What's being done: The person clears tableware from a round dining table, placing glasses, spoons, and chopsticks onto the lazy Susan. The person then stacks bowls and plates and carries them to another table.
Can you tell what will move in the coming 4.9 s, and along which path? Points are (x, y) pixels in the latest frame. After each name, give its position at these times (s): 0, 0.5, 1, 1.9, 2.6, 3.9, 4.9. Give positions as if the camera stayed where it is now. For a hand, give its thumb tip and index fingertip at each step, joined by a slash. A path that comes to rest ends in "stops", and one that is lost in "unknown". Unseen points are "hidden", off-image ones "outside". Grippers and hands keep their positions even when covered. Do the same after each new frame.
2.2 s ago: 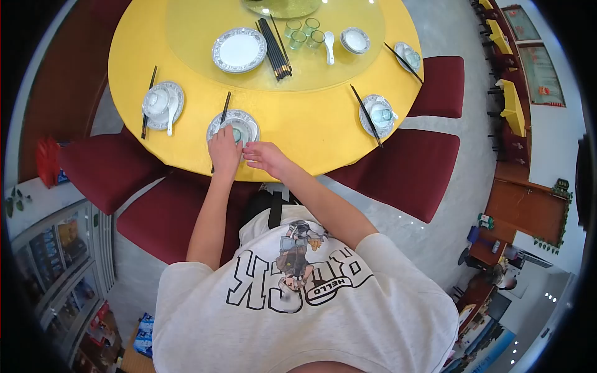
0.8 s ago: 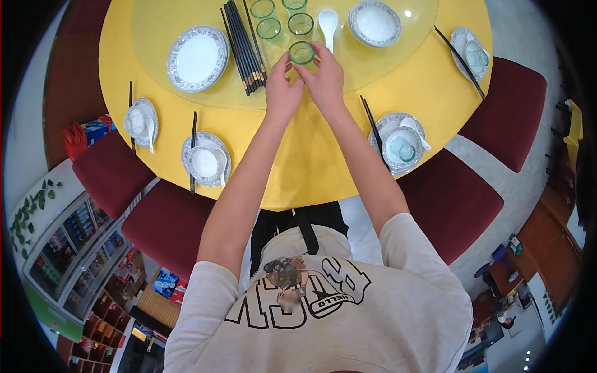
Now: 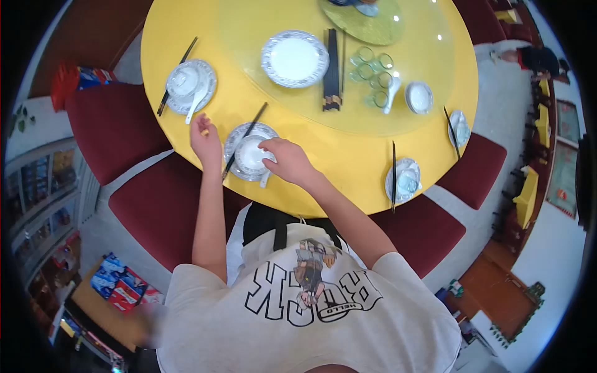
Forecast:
clear glass: (183, 78) (181, 78) (281, 107) (356, 92) (358, 87) stops
green-rimmed glass: (408, 185) (408, 185) (408, 185) (408, 185) (408, 185) (361, 118) (356, 107)
left hand: (212, 124)/(204, 115) (187, 84)/(174, 70) (285, 117)/(274, 101) (346, 103)/(349, 86) (371, 155)/(381, 144) (354, 130)/(352, 111) (361, 147)/(364, 138)
right hand: (267, 160)/(264, 146) (213, 127)/(213, 122) (295, 102)/(292, 97) (355, 98)/(370, 87) (402, 148)/(407, 141) (364, 129)/(372, 116) (398, 145)/(409, 135)

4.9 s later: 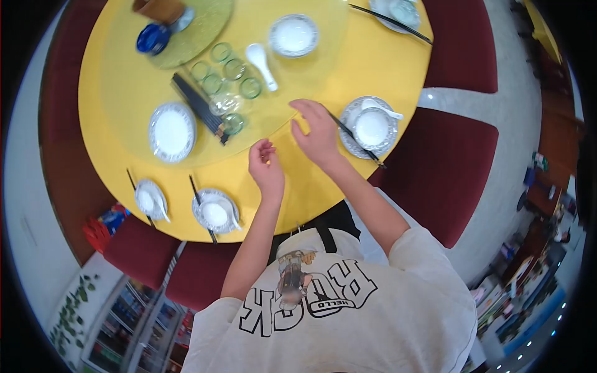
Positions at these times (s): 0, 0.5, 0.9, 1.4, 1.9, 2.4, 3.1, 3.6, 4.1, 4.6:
green-rimmed glass: (405, 11) (379, 33) (351, 58) (308, 103) (267, 112) (261, 109) stops
white ceramic spoon: (378, 106) (378, 106) (378, 106) (378, 106) (378, 106) (378, 106) (378, 106) (386, 100) (274, 69) (266, 63)
left hand: (272, 150)/(268, 139) (401, 21)/(401, 4) unknown
right hand: (295, 121)/(294, 101) (420, 30)/(422, 21) unknown

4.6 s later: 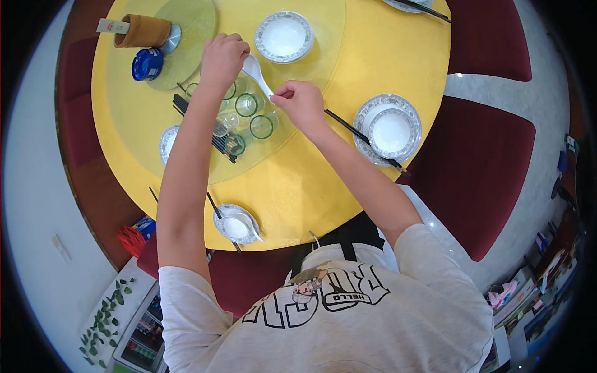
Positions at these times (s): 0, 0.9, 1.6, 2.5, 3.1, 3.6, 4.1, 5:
small patterned white bowl: (390, 131) (390, 131) (390, 126) (283, 37) (274, 38) stops
small patterned white bowl: (236, 227) (236, 227) (236, 227) (236, 227) (236, 227) (234, 226) (225, 231) (287, 43)
left hand: (245, 54)/(245, 53) (298, 135)/(298, 129) (367, 127)/(360, 118) (257, 47)/(251, 47) (260, 225)/(264, 225) (224, 238)/(221, 235) (214, 240)/(213, 237) (259, 55)/(257, 60)
right hand: (273, 100)/(278, 98) (360, 139)/(362, 132) (410, 129)/(415, 119) (307, 27)/(312, 23) (295, 194)/(295, 189) (246, 226)/(249, 218) (237, 229)/(238, 222) (316, 24)/(316, 24)

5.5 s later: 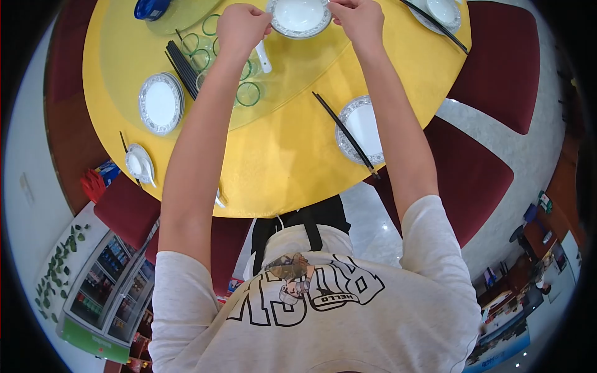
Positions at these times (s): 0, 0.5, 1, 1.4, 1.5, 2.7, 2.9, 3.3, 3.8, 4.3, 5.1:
white ceramic spoon: (219, 200) (219, 200) (219, 200) (215, 184) (213, 184) (257, 38) (257, 37) (253, 32) stops
white ceramic spoon: (148, 170) (148, 170) (148, 170) (148, 170) (148, 170) (148, 170) (148, 170) (148, 170) (148, 170) (156, 165) (184, 140)
left hand: (270, 16)/(266, 21) (232, 95)/(235, 98) (195, 188)/(190, 183) (201, 180)/(201, 177) (201, 180)/(200, 175) (244, 18)/(240, 17) (244, 18)/(239, 18) (169, 109)/(170, 105) (149, 188)/(146, 188) (160, 185)/(161, 182) (193, 179)/(195, 173)
right hand: (331, 4)/(331, 5) (350, 45)/(351, 42) (227, 202)/(230, 195) (228, 203)/(231, 199) (229, 204)/(231, 200) (266, 64)/(270, 63) (265, 64)/(272, 60) (268, 98)/(274, 94) (171, 192)/(173, 189) (170, 196)/(172, 193) (194, 171)/(197, 162)

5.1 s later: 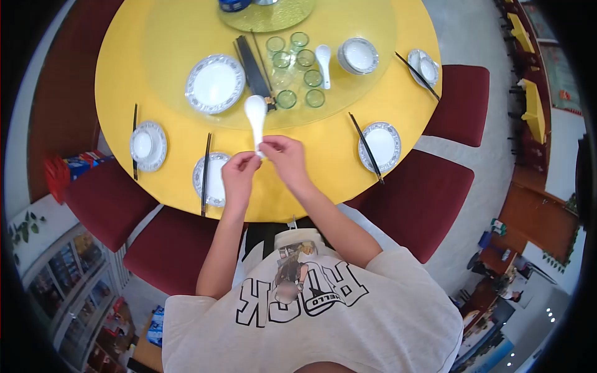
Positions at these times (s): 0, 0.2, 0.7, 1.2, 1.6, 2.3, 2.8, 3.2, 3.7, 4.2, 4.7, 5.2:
white ceramic spoon: (256, 117) (324, 91) (324, 67) (322, 64) (321, 61) (323, 57) stops
pair of black chopsticks: (205, 174) (205, 174) (205, 174) (205, 174) (205, 174) (205, 174) (199, 167) (146, 162) (128, 150) (138, 133) (143, 130) (143, 137)
small patterned white bowl: (143, 145) (143, 145) (143, 145) (143, 145) (143, 145) (143, 145) (143, 145) (143, 145) (143, 144) (190, 119) (275, 119) (365, 145)
left hand: (253, 156)/(254, 152) (296, 106)/(294, 99) (326, 54)/(324, 47) (323, 50)/(322, 44) (312, 78)/(310, 72) (215, 191)/(209, 186) (198, 193)/(194, 192) (154, 186)/(153, 186) (132, 173)/(130, 172) (136, 156)/(134, 154) (141, 153)/(136, 151) (162, 161)/(156, 158)
right hand: (262, 146)/(262, 141) (327, 114)/(325, 110) (331, 83)/(327, 82) (327, 79)/(326, 78) (324, 79)/(324, 79) (304, 157)/(303, 155) (198, 187)/(200, 183) (162, 179)/(166, 179) (152, 145)/(155, 147) (201, 125)/(206, 127) (287, 133)/(289, 134) (370, 160)/(368, 163)

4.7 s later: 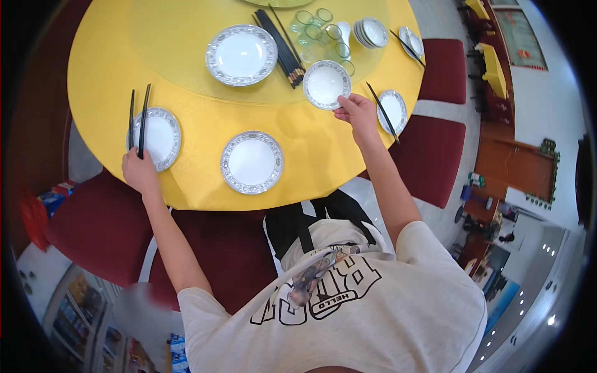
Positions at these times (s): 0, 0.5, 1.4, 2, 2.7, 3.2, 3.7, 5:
small patterned white bowl: (326, 85) (400, 106) (374, 37) (363, 35) (355, 31) (355, 31) hidden hidden
small patterned white bowl: (414, 45) (414, 45) (414, 45) (414, 45) (417, 46) (423, 39) (378, 33) (444, 53)
left hand: (144, 150)/(136, 149) (181, 151)/(172, 148) (376, 42)/(372, 33) (368, 39)/(359, 31) (414, 39)/(410, 36) (416, 30)/(411, 26) (373, 24)/(366, 23) (429, 24)/(427, 23)
right hand: (341, 97)/(339, 100) (405, 119)/(403, 122) (391, 47)/(389, 48) (388, 44)/(388, 38) (422, 52)/(422, 53) (430, 47)/(426, 47) (391, 39)/(389, 40) (461, 53)/(458, 51)

